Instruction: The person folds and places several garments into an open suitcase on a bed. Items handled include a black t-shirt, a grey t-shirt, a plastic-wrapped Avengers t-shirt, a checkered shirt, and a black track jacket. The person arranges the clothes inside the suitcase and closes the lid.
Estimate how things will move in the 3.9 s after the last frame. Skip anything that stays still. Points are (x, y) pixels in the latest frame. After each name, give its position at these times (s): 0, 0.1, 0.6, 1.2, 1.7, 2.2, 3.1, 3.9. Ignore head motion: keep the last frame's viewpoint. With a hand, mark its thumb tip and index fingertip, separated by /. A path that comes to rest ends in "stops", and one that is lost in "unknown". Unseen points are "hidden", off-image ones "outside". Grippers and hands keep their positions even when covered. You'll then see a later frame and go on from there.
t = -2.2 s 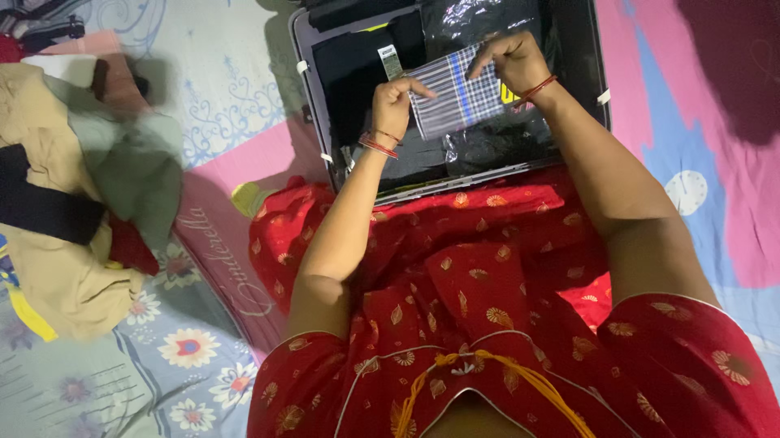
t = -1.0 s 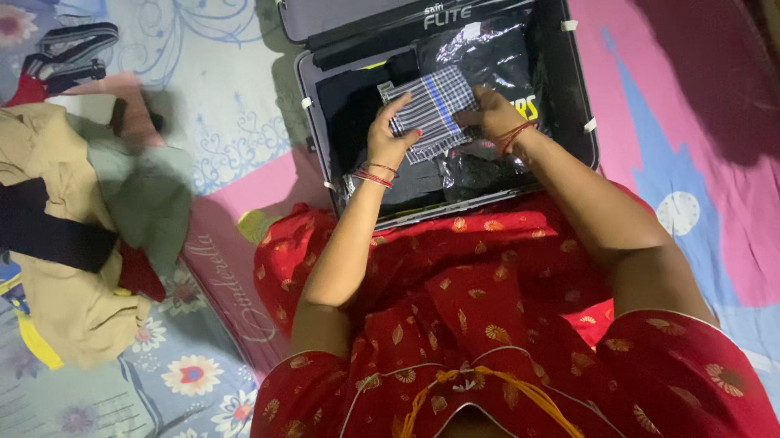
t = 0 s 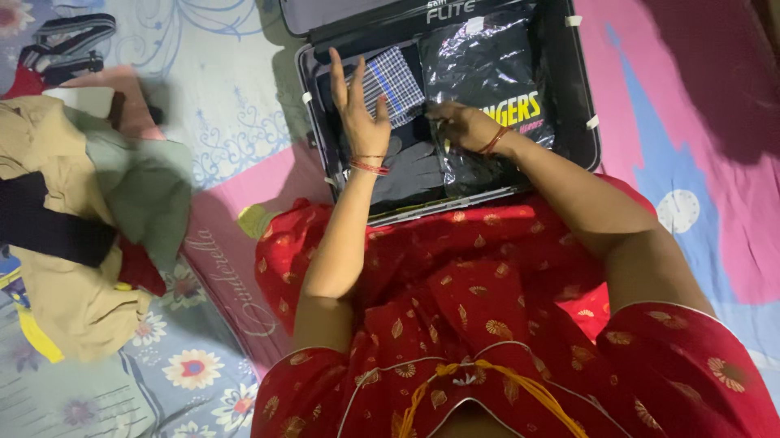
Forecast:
left hand: (380, 97)/(362, 58) (380, 88)/(361, 53) (404, 124)/(399, 93) (378, 124)/(357, 93) (424, 168)/(410, 108) (420, 180)/(413, 121) (418, 183)/(412, 127) (418, 185)/(414, 129)
right hand: (443, 130)/(423, 114) (448, 129)/(429, 114) (441, 153)/(434, 138) (452, 143)/(446, 118) (450, 153)/(445, 113) (451, 156)/(445, 112) (445, 153)/(441, 115) (451, 161)/(443, 120)

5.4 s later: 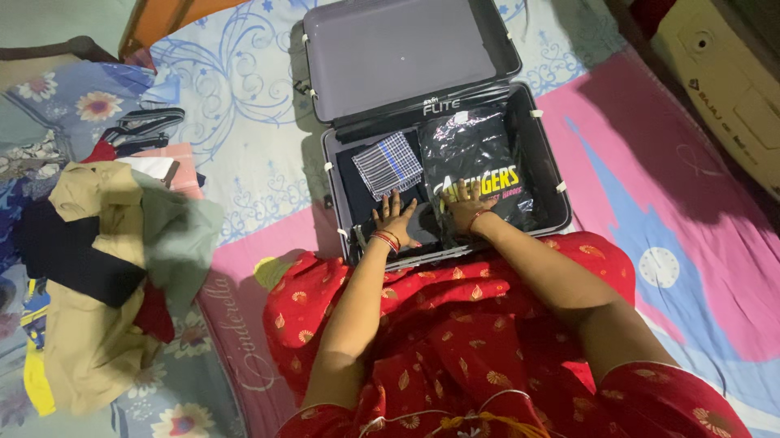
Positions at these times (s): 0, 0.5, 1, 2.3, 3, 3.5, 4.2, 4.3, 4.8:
left hand: (417, 249)/(415, 199) (417, 249)/(416, 199) (416, 249)/(417, 199) (417, 248)/(418, 198) (419, 247)/(419, 198) (420, 248)/(418, 199) (429, 233)/(422, 190) (430, 233)/(424, 188) (425, 225)/(414, 190)

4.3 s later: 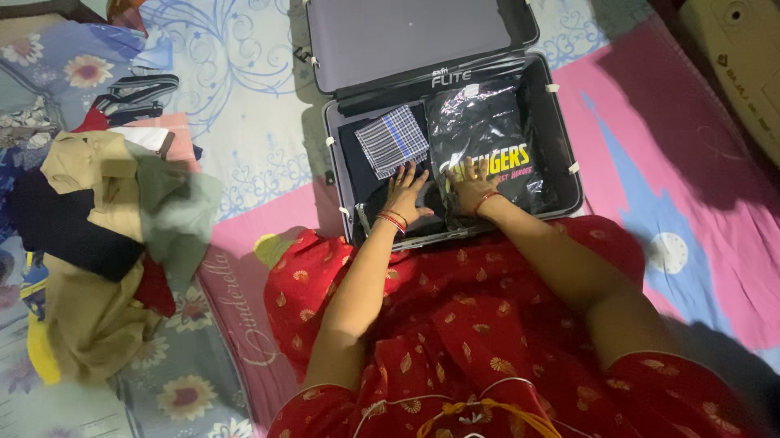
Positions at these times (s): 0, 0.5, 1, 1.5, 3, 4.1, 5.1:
folded checkered cloth: (392, 141) (392, 141) (390, 134) (388, 130) (388, 161) stops
plastic-wrapped Avengers t-shirt: (481, 150) (481, 150) (481, 150) (483, 142) (472, 115) (478, 154) (471, 165)
left hand: (434, 215)/(429, 169) (429, 207)/(418, 171) (403, 155)/(401, 120) (407, 164)/(417, 131) (442, 130)/(420, 104) (425, 147)/(429, 129) (386, 136)/(394, 156)
right hand: (453, 205)/(446, 169) (456, 204)/(444, 172) (447, 180)/(445, 151) (475, 148)/(482, 117) (504, 108)/(516, 81) (543, 123)/(548, 92) (564, 159)/(569, 84)

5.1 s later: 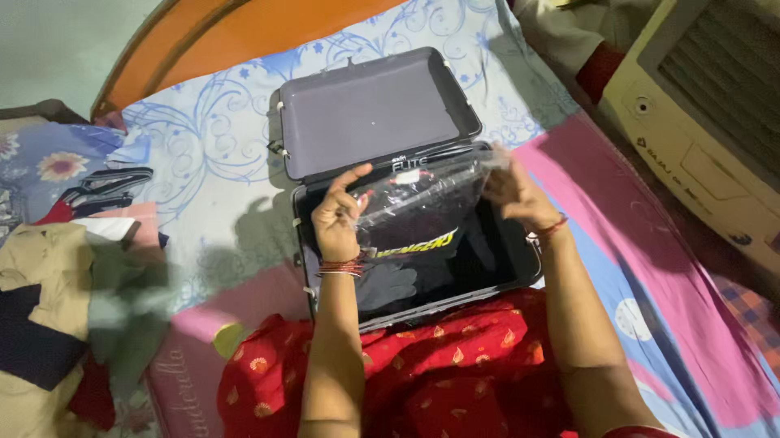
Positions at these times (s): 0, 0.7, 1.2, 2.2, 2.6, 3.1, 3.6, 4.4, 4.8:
plastic-wrapped Avengers t-shirt: (417, 217) (438, 231) (439, 227) (448, 216) stops
left hand: (348, 198)/(356, 215) (405, 229)/(377, 208) (421, 256)/(408, 228) (362, 242)/(360, 235) (385, 258)/(381, 238) (333, 238)/(318, 231) (325, 242)/(314, 233) (291, 170)/(285, 167) (289, 168)/(269, 148)
right hand: (502, 212)/(497, 153) (473, 233)/(482, 208) (465, 232)/(469, 189) (403, 282)/(386, 255) (402, 285)/(387, 255) (500, 203)/(522, 175) (516, 188)/(516, 169) (496, 199)/(512, 175) (486, 193)/(505, 176)

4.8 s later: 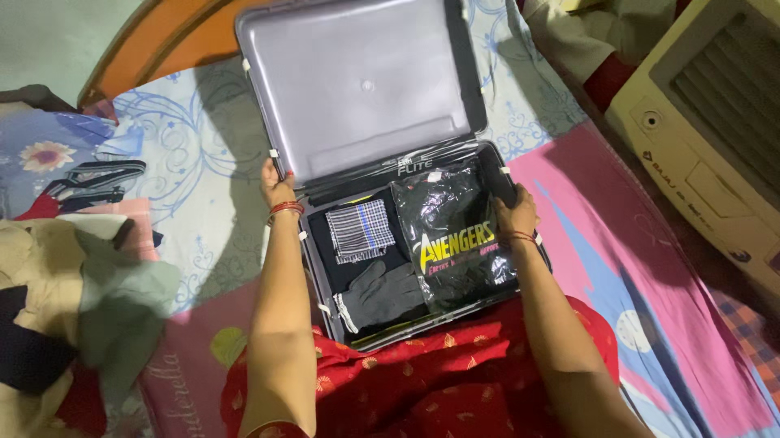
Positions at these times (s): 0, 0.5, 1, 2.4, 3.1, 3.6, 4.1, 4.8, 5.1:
grey hard-shell suitcase: (418, 231) (422, 225) (439, 219) (415, 236) stops
black track jacket: (29, 353) (29, 353) (29, 353) (29, 353) outside outside (123, 344) (359, 290) (420, 273)
left hand: (292, 170)/(271, 150) (266, 186)/(270, 181) (304, 211)/(301, 195) (188, 297)/(167, 296) (51, 367)/(28, 371) (79, 328)/(68, 313) (338, 292)/(336, 279) (384, 302)/(350, 267) (340, 314)/(320, 272)
right hand: (497, 201)/(518, 184) (583, 157)/(553, 141) (573, 188)/(562, 189) (318, 282)/(316, 253) (279, 302)/(269, 279) (270, 299)/(258, 273) (317, 302)/(315, 290) (447, 236)/(430, 229) (535, 221)/(522, 216)

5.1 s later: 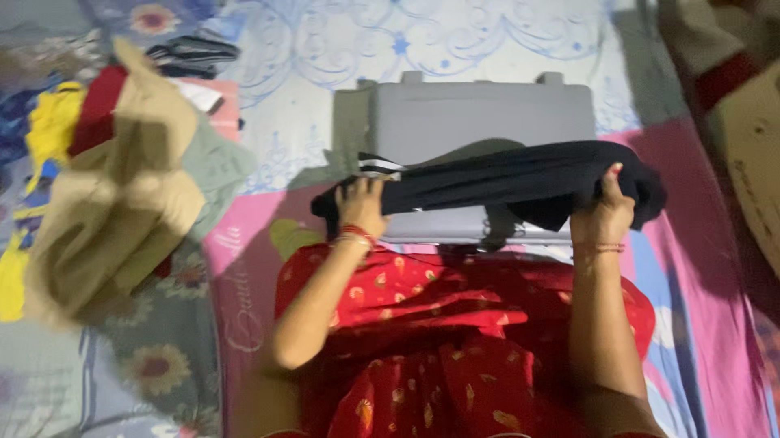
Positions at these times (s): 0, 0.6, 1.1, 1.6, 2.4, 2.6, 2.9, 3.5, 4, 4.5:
black track jacket: (494, 180) (489, 148) (500, 157) (493, 175) (477, 191) (478, 186) (478, 195) (481, 151) (487, 165) (495, 175)
left hand: (386, 219)/(379, 174) (431, 192)/(435, 156) (394, 189)/(399, 165) (438, 226)/(424, 198) (400, 241)/(356, 194) (392, 212)/(353, 180) (380, 227)/(351, 198) (400, 179)/(379, 136) (367, 146)/(349, 128) (374, 164)/(348, 138)
right hand: (618, 161)/(604, 156) (545, 184)/(575, 176) (584, 182)/(582, 177) (643, 170)/(642, 162) (617, 206)/(616, 207) (604, 198)/(600, 202) (604, 208)/(598, 207) (642, 210)/(634, 215) (692, 211)/(677, 201) (708, 224)/(707, 217)

